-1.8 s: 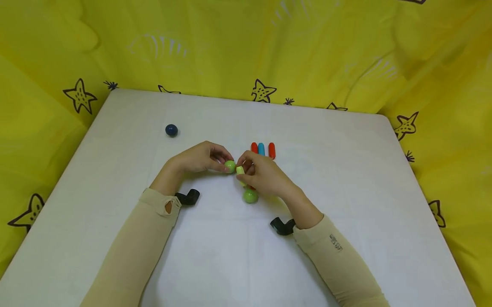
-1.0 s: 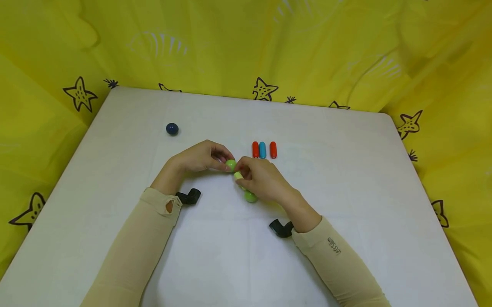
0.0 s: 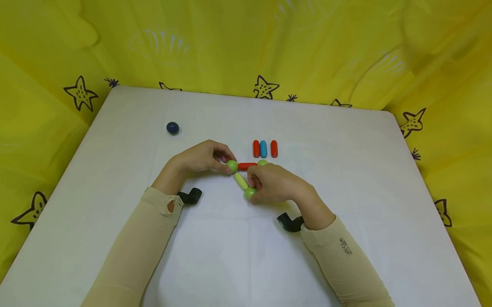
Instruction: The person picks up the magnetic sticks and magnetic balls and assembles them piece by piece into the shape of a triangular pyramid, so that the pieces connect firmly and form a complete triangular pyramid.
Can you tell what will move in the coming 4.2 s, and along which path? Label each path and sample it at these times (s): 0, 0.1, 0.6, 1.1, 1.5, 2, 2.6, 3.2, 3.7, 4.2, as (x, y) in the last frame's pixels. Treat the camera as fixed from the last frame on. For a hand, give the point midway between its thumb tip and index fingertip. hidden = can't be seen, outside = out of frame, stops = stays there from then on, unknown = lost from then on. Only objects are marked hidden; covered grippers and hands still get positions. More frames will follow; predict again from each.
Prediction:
right hand: (256, 196) (256, 196) (245, 188) (246, 183) (252, 177) (267, 165) (281, 143) (279, 149) (279, 144) (268, 144)

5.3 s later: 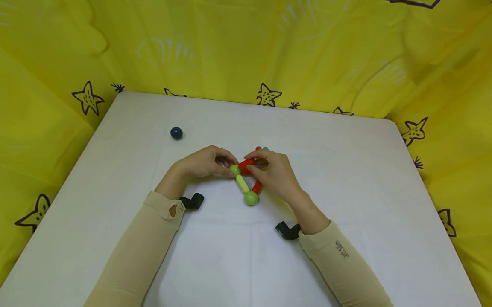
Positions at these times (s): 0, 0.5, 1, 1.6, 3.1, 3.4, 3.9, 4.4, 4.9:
light blue magnetic stick: (265, 148) (265, 148) (265, 148) (265, 148) (277, 154) (272, 156) (259, 166) (254, 175) (252, 180)
right hand: (250, 165) (245, 170) (245, 172) (276, 150) (282, 156) (276, 157) (261, 168) (256, 175) (253, 179)

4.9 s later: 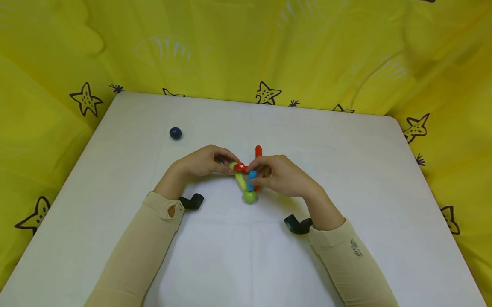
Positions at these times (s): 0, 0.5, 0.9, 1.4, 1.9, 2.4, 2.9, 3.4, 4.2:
red magnetic stick: (258, 151) (258, 151) (258, 151) (258, 157) (271, 154) (275, 148) (269, 159) (265, 162) (261, 167)
right hand: (253, 178) (253, 179) (263, 164) (262, 156) (270, 160) (278, 149) (268, 158) (264, 165) (263, 172)

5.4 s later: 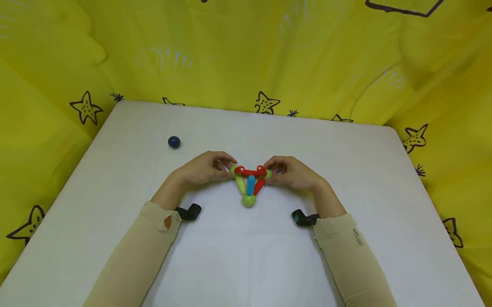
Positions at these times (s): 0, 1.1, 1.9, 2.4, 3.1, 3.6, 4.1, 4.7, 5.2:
dark blue magnetic ball: (174, 142) (174, 142) (184, 141) (212, 141) (237, 151) (243, 163) (247, 161) (252, 166) (252, 165)
left hand: (237, 170) (178, 137) (190, 141) (219, 141) (244, 153) (251, 167) (255, 165) (260, 170) (260, 169)

